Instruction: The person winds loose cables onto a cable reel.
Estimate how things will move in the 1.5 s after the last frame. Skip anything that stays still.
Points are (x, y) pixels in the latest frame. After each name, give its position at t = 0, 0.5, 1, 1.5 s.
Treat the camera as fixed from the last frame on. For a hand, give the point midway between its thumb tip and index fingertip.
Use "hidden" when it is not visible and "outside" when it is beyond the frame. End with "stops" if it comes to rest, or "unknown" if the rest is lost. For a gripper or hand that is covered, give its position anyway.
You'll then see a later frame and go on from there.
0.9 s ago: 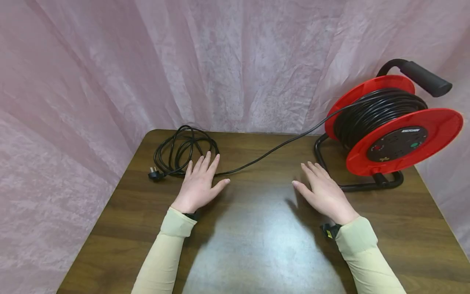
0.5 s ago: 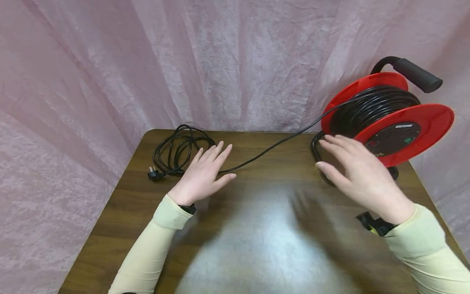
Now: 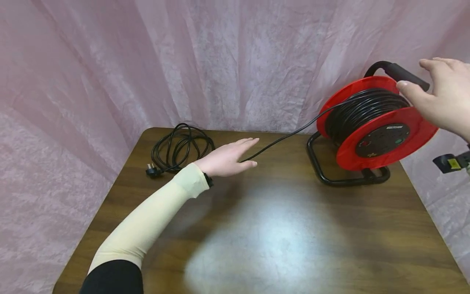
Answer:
red cable reel: (375, 125) (377, 127) (376, 128) (357, 131)
left hand: (255, 151) (254, 156) (250, 161) (239, 167)
right hand: (413, 72) (400, 74) (394, 71) (373, 76)

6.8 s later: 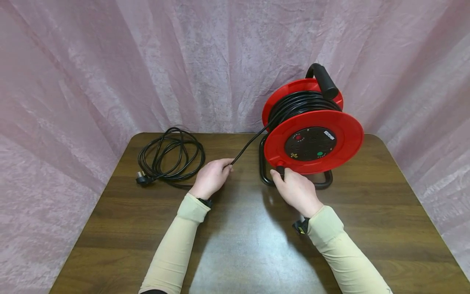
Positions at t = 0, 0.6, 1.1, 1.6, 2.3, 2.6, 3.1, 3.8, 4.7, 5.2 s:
left hand: (231, 162) (230, 162) (230, 161) (229, 162) (229, 160) (228, 160) (227, 159) (224, 161) (221, 158) (220, 156)
right hand: (276, 178) (274, 176) (270, 174) (269, 171) (267, 166) (267, 160) (268, 156) (272, 150) (283, 142) (287, 140)

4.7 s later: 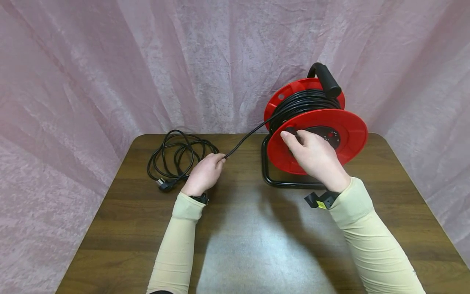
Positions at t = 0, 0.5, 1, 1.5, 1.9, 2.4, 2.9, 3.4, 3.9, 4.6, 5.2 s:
black cable with plug: (184, 159) (184, 159) (185, 158) (186, 156) (186, 155) (188, 154) (188, 154) (189, 154) stops
left hand: (224, 158) (223, 156) (222, 158) (217, 162) (214, 163) (214, 163) (215, 164) (213, 164) (217, 162) (219, 160) (222, 160)
right hand: (286, 142) (290, 139) (295, 135) (299, 134) (303, 133) (315, 130) (322, 129) (331, 129) (340, 130) (352, 137) (351, 134)

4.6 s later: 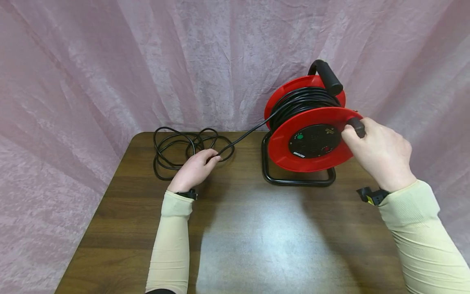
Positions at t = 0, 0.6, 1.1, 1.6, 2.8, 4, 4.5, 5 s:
right hand: (354, 135) (353, 132) (359, 136) (361, 140) (359, 146) (358, 154) (356, 160) (351, 166)

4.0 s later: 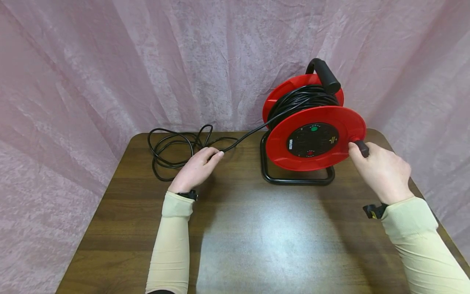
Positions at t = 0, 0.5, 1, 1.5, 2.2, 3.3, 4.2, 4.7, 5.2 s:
left hand: (221, 156) (221, 159) (220, 159) (222, 159) (224, 160) (224, 160) (226, 161) stops
right hand: (356, 154) (354, 160) (349, 165) (342, 167) (337, 170) (323, 176) (315, 178) (308, 178) (306, 178)

